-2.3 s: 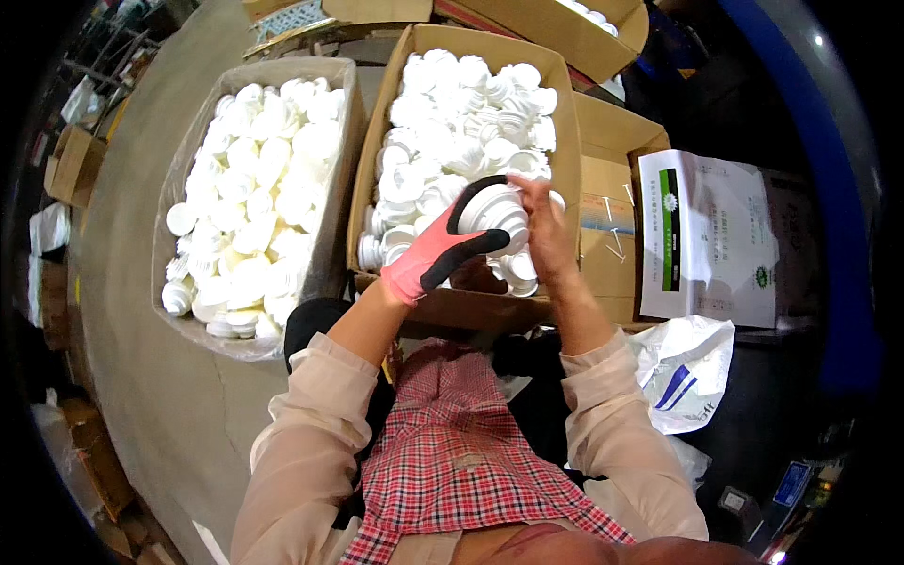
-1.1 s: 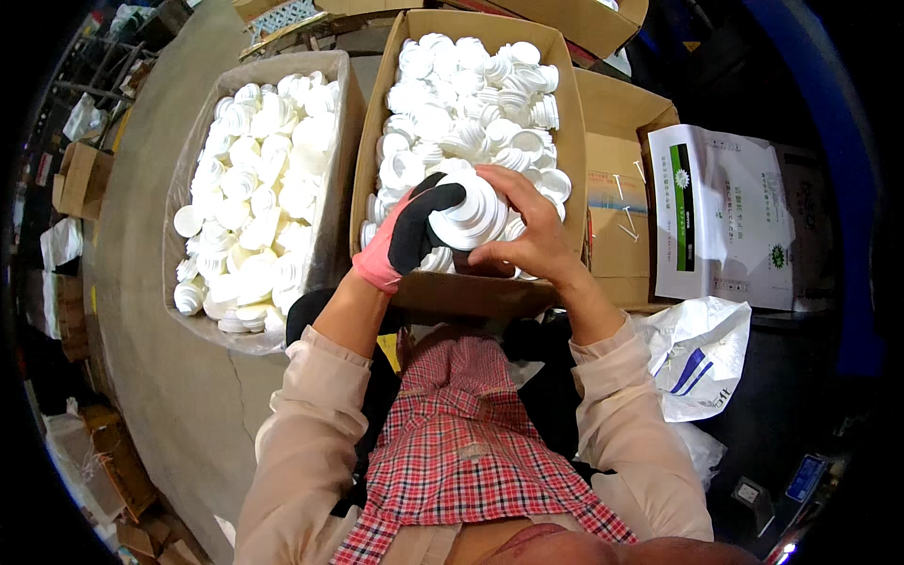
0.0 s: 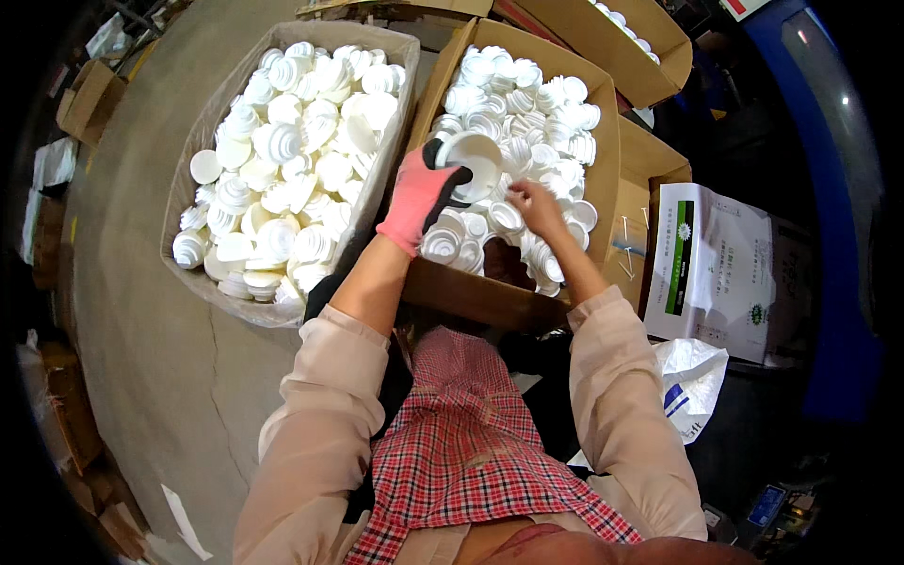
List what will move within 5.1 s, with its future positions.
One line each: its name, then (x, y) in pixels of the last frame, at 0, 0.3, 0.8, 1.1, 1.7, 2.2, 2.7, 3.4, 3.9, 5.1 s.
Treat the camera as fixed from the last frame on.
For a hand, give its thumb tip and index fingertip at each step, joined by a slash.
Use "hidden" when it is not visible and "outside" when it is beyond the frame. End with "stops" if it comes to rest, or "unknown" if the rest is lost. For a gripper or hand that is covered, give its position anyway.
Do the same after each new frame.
white shallow round lid: (469, 165) (466, 152) (520, 187) (531, 190) (525, 196) (540, 211) (546, 211) hidden hidden hidden
white stepped plastic cap: hidden hidden (566, 198) (571, 206) (549, 201) (562, 217) (564, 215) (544, 213) (487, 165) (420, 136)
brown cloth: (506, 263) (506, 263) (506, 263) (506, 263) (506, 263) (506, 263) (506, 263) (506, 263) (495, 256) (545, 232)
left hand: (465, 172)/(459, 157) (453, 145)/(475, 129) (536, 228)/(520, 159) (544, 221)/(548, 170) (548, 223)/(554, 173) (571, 246)/(566, 192) (545, 233)/(529, 190) (530, 194)/(542, 188) (467, 146)/(485, 144) (445, 173)/(411, 134)
right hand: (507, 200)/(511, 186) (517, 210)/(507, 194) (555, 231)/(568, 171) (558, 238)/(586, 183) (548, 237)/(567, 186) (590, 213)/(575, 177) (600, 188)/(578, 203) (532, 258)/(567, 185) (498, 281)/(500, 250) (550, 236)/(548, 213)

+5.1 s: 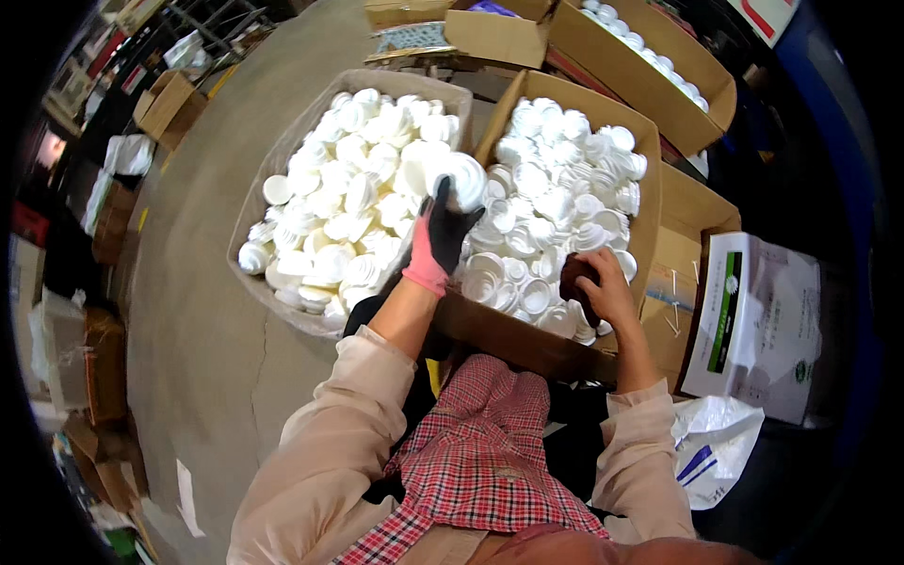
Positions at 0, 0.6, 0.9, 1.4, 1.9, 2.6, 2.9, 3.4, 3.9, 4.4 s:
white stepped plastic cap: (459, 182) (372, 175) (381, 195) hidden hidden hidden hidden hidden hidden hidden
brown cloth: (576, 278) (553, 306) stops
left hand: (480, 217)/(452, 181) (380, 192)/(353, 172) (388, 210)/(375, 178) (402, 240)/(392, 211) (321, 227)/(314, 204) (403, 177)/(404, 149) (382, 159)/(386, 150) (370, 239)/(357, 214) (363, 247)/(353, 227) (527, 251)/(524, 221)
right hand: (580, 282)/(580, 260) (516, 348)/(518, 323) (520, 338)/(521, 321) (517, 335)/(519, 318) (520, 334)/(524, 319) (520, 333)/(528, 321) (520, 336)/(528, 322) (521, 331)/(529, 317) (523, 327)/(530, 313) (511, 335)/(520, 316)

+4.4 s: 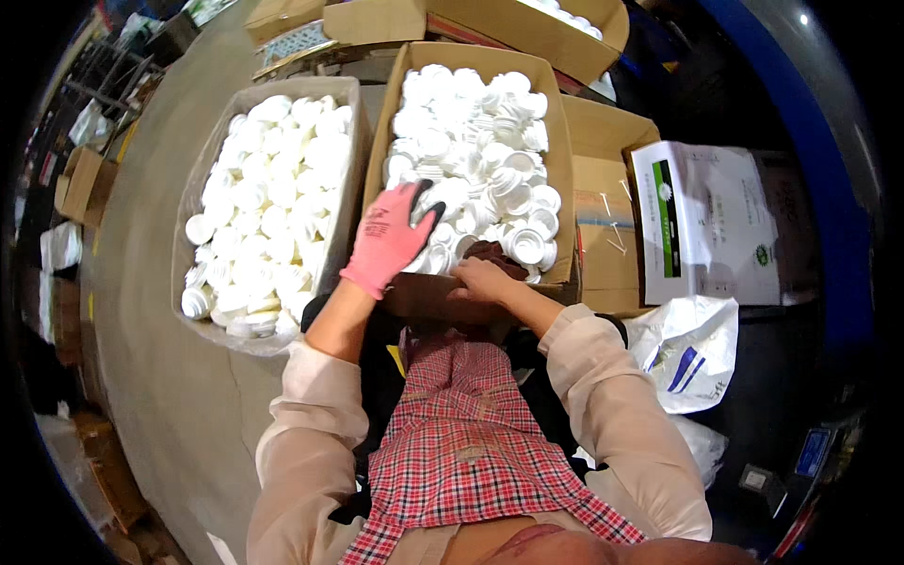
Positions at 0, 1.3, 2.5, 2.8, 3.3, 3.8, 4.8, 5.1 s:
white shallow round lid: hidden hidden hidden hidden (619, 288) (619, 288) (597, 190) (574, 162)
white shallow round lid: hidden hidden hidden hidden hidden hidden (609, 216) (586, 198)
left hand: (432, 210)/(423, 183) (474, 250)/(460, 234) (458, 248)/(450, 229) (466, 251)/(460, 231) (470, 265)/(465, 241) (457, 288)/(464, 255) (471, 299)/(475, 263) (478, 282)/(480, 246)
right hand: (452, 298)/(455, 277) (395, 526)/(372, 545) (501, 256)/(504, 259) (498, 259)/(502, 262) (589, 224)/(584, 218) (587, 307)/(596, 288) (595, 230)/(608, 207) (580, 222)/(577, 180)

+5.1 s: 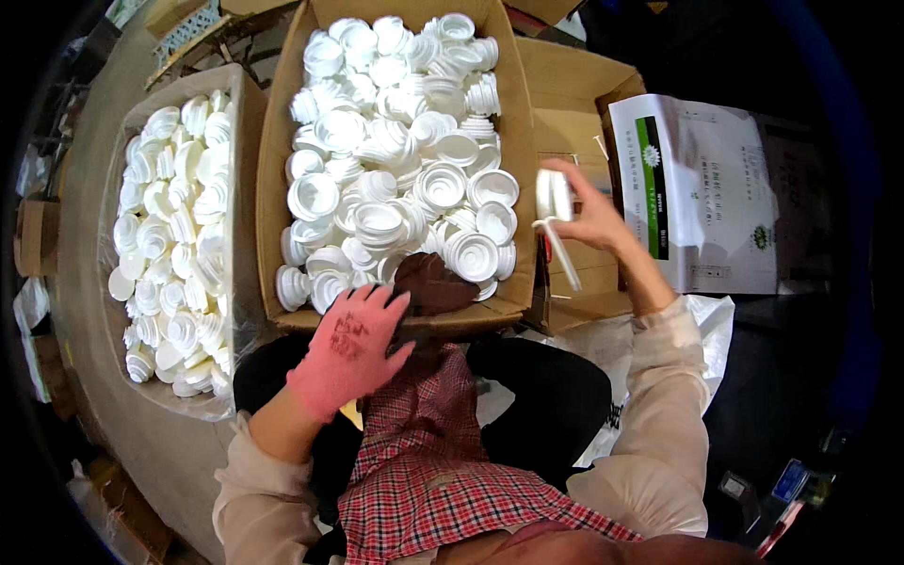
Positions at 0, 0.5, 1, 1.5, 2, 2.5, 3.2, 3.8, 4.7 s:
brown cloth: (434, 284) (434, 284) (434, 284) (434, 284) (434, 284) (433, 277) (365, 310) (414, 267) (394, 279)
white shallow round lid: (545, 195) (209, 486) (346, 353) (337, 355) (241, 317) (250, 306) (325, 285) (345, 265) (311, 275)
white shallow round lid: (561, 196) (376, 271) (392, 263) (390, 258) (376, 258) (393, 283) (393, 283) (393, 283) (390, 239)
thin white plastic sprue: (561, 254) (435, 303) (571, 221) hidden hidden hidden hidden hidden hidden
left hand: (407, 344)/(405, 294) (345, 237)/(368, 207) (357, 229)/(354, 207) (385, 277)/(366, 213) (330, 226)/(317, 184) (299, 226)/(331, 195) (331, 236)/(368, 224) (341, 246)/(357, 204) (393, 280)/(377, 214)
right hand: (550, 227)/(548, 165) (388, 277)/(384, 223) (535, 210)/(527, 211) (493, 352)/(547, 267) (375, 285)/(387, 193) (438, 273)/(439, 253) (385, 301)/(363, 285) (419, 256)/(407, 236) (414, 266)/(393, 226)

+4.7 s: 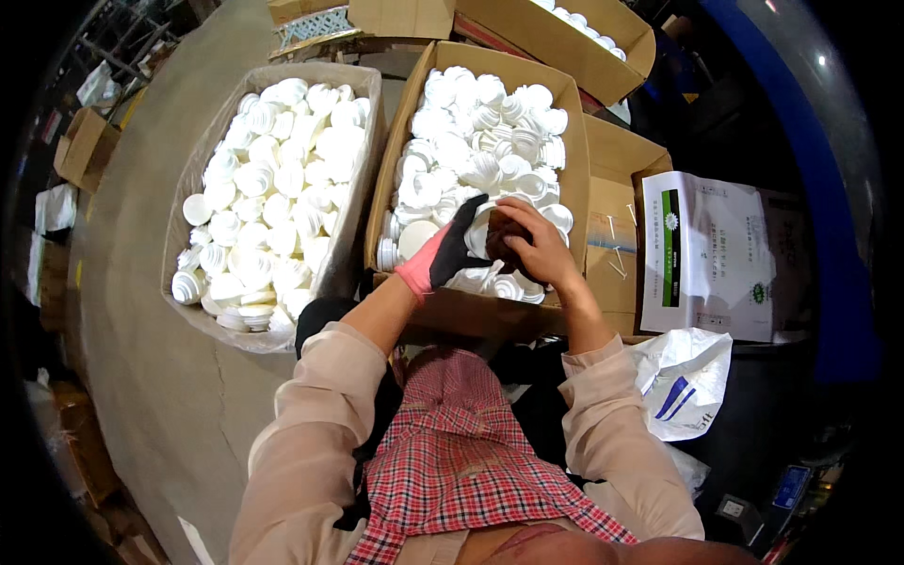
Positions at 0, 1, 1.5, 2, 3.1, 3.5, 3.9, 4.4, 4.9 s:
brown cloth: (506, 237) (508, 233) (490, 275) stops
white shallow round lid: (483, 230) (483, 210) (451, 188) (474, 209) (478, 220) (477, 219) (480, 220) (505, 224) hidden
white stepped plastic cap: hidden hidden (551, 239) (520, 209) (505, 220) (503, 219) (505, 220) (531, 225) (499, 209)
left hand: (491, 251)/(491, 202) (495, 221)/(497, 183) (478, 211)/(465, 171) (493, 241)/(474, 183) (496, 215)/(504, 192) (485, 205)/(499, 190) (496, 211)/(508, 191) (513, 239)/(508, 216) (474, 193)/(493, 191)
right hand: (509, 242)/(501, 211) (502, 230)/(503, 210) (529, 255)/(535, 237) (529, 227)/(537, 221) (507, 252)/(523, 199) (506, 253)/(522, 200) (506, 254)/(520, 200) (573, 195)/(543, 214) (501, 238)/(518, 184)

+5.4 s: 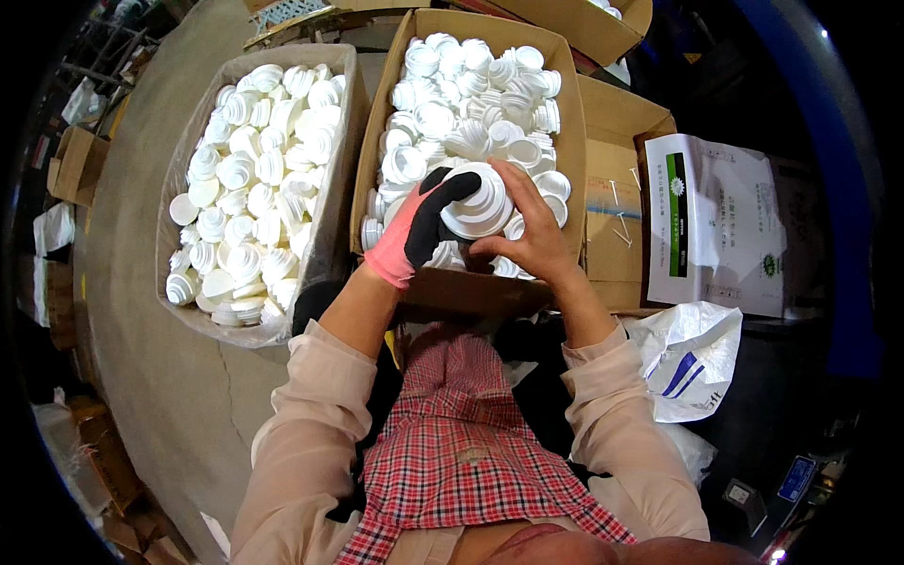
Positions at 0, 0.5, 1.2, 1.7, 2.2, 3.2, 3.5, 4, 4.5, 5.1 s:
white shallow round lid: (402, 219) (402, 219) (402, 219) (402, 219) (391, 173) (439, 187) (447, 192) (442, 198) (443, 199) (472, 199)
white stepped plastic cap: (476, 201) (471, 209) (451, 192) hidden hidden hidden hidden hidden hidden hidden
white stepped plastic cap: hidden hidden hidden hidden hidden (497, 186) (477, 193) (468, 196) (467, 196) (498, 200)
left hand: (462, 184)/(477, 172) (463, 201)/(475, 187) (430, 187)/(447, 170) (320, 180)/(331, 161) (374, 171)/(370, 148) (470, 213)/(437, 149) (487, 219)/(468, 151) (485, 224)/(476, 162) (482, 224)/(474, 164) (498, 213)/(495, 166)
right hand: (472, 253)/(494, 163) (466, 260)/(489, 174) (457, 248)/(492, 149) (434, 223)/(445, 201) (405, 186)/(412, 171) (495, 213)/(500, 153) (484, 226)/(489, 170) (486, 231)/(476, 177) (488, 231)/(471, 179) (531, 162)/(508, 168)

